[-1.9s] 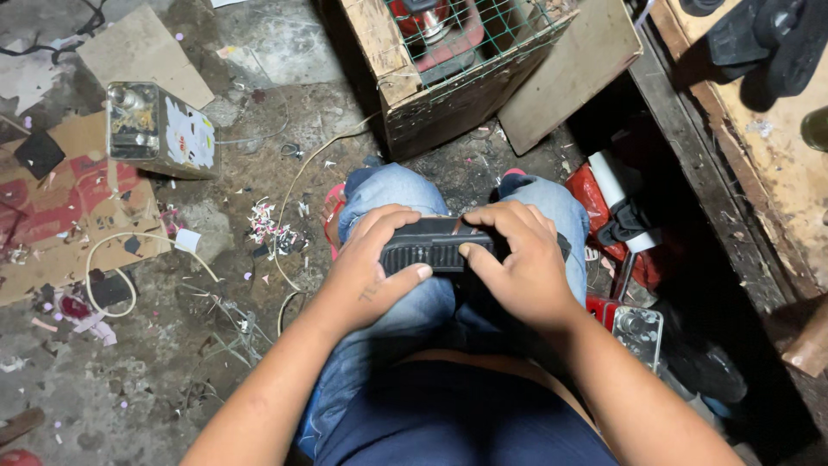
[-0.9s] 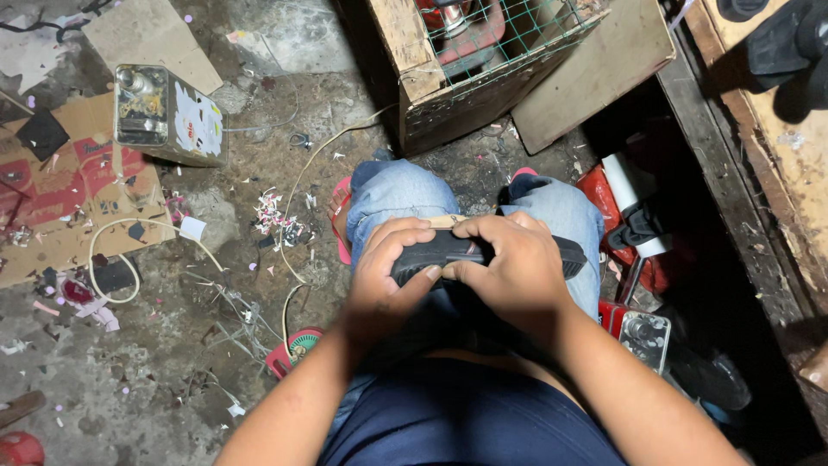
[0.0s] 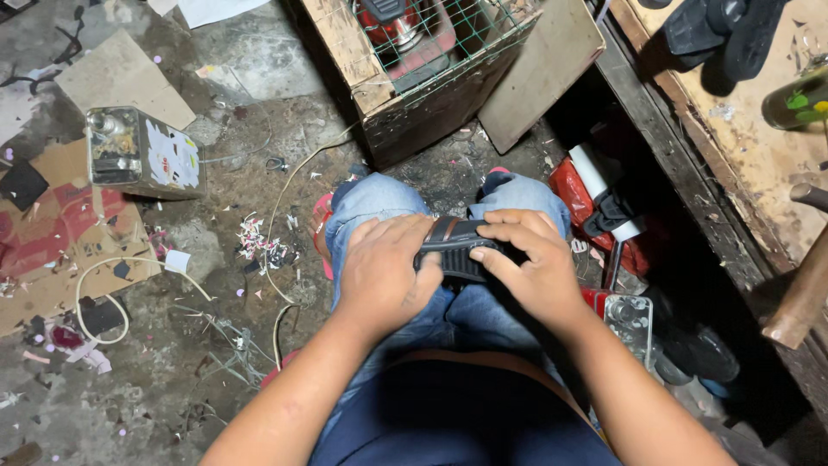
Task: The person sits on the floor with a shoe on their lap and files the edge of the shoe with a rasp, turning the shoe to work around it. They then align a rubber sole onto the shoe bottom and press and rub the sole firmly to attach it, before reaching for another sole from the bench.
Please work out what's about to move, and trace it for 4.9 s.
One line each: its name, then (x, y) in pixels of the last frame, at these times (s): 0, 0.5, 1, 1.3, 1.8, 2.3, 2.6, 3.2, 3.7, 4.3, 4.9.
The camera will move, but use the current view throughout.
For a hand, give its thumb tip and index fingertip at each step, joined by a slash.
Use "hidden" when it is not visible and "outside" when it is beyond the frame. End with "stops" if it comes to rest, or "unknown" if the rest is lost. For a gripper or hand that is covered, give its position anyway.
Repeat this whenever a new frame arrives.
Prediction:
black shoe with ribbed rubber sole: (453, 247) (453, 248) (454, 250) (460, 253) (456, 258) (457, 260) (454, 262) (452, 263) (448, 263) (447, 196) (443, 256)
left hand: (435, 261)/(428, 222) (449, 257)/(436, 223) (445, 262)/(432, 233) (439, 264)/(436, 222) (460, 263)/(450, 227) (470, 272)/(466, 233) (483, 268)/(473, 236) (480, 272)/(472, 236) (485, 286)/(480, 243) (382, 177)/(399, 149) (438, 281)/(437, 252)
right hand: (477, 258)/(484, 233) (473, 257)/(482, 243) (473, 264)/(487, 237) (493, 267)/(503, 241) (489, 265)/(501, 249) (502, 272)/(514, 254) (500, 273)/(519, 252) (508, 277)/(528, 263) (503, 279)/(523, 249) (486, 297)/(519, 217) (465, 283)/(472, 247)

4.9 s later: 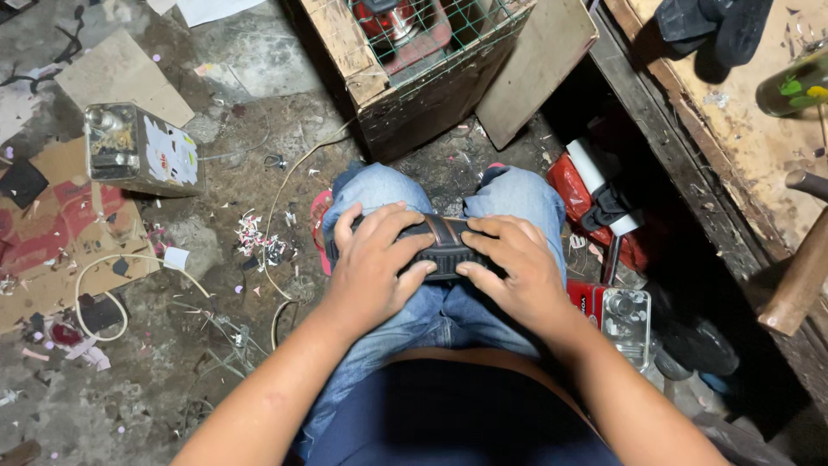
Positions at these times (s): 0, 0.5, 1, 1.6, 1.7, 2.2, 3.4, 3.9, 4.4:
black shoe with ribbed rubber sole: (437, 246) (438, 250) (437, 253) (435, 252) (435, 253) (428, 257) (428, 259) (422, 253) (421, 256)
left hand: (433, 271)/(432, 242) (442, 266)/(432, 244) (444, 265)/(435, 236) (460, 273)/(447, 222) (460, 272)/(448, 222) (460, 267)/(445, 245) (457, 272)/(441, 245) (405, 275)/(404, 239) (417, 264)/(407, 248)
right hand: (460, 273)/(467, 237) (456, 262)/(468, 251) (471, 278)/(484, 242) (481, 276)/(489, 241) (480, 274)/(489, 245) (475, 274)/(486, 253) (469, 285)/(480, 235) (447, 276)/(449, 246) (434, 267)/(449, 245)

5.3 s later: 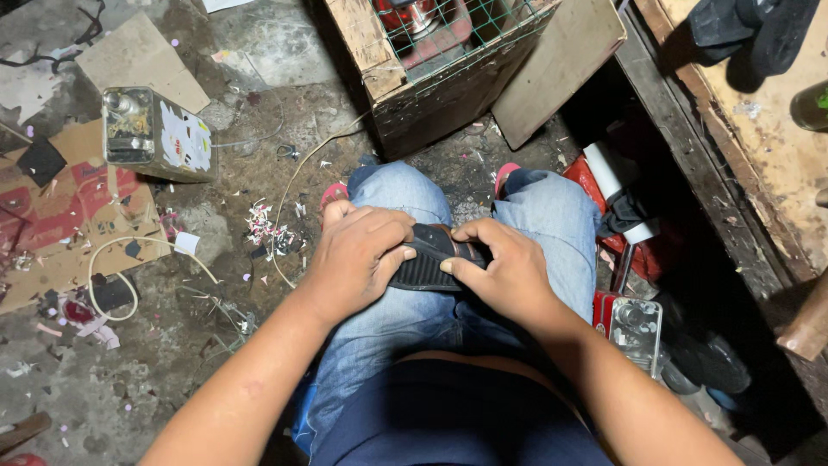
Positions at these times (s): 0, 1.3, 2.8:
black shoe with ribbed rubber sole: (427, 255) (429, 261) (583, 192)
left hand: (410, 254)/(406, 241) (385, 271)/(373, 239) (589, 225)/(595, 154)
right hand: (447, 265)/(459, 237) (410, 273)/(410, 240) (598, 203)/(618, 155)

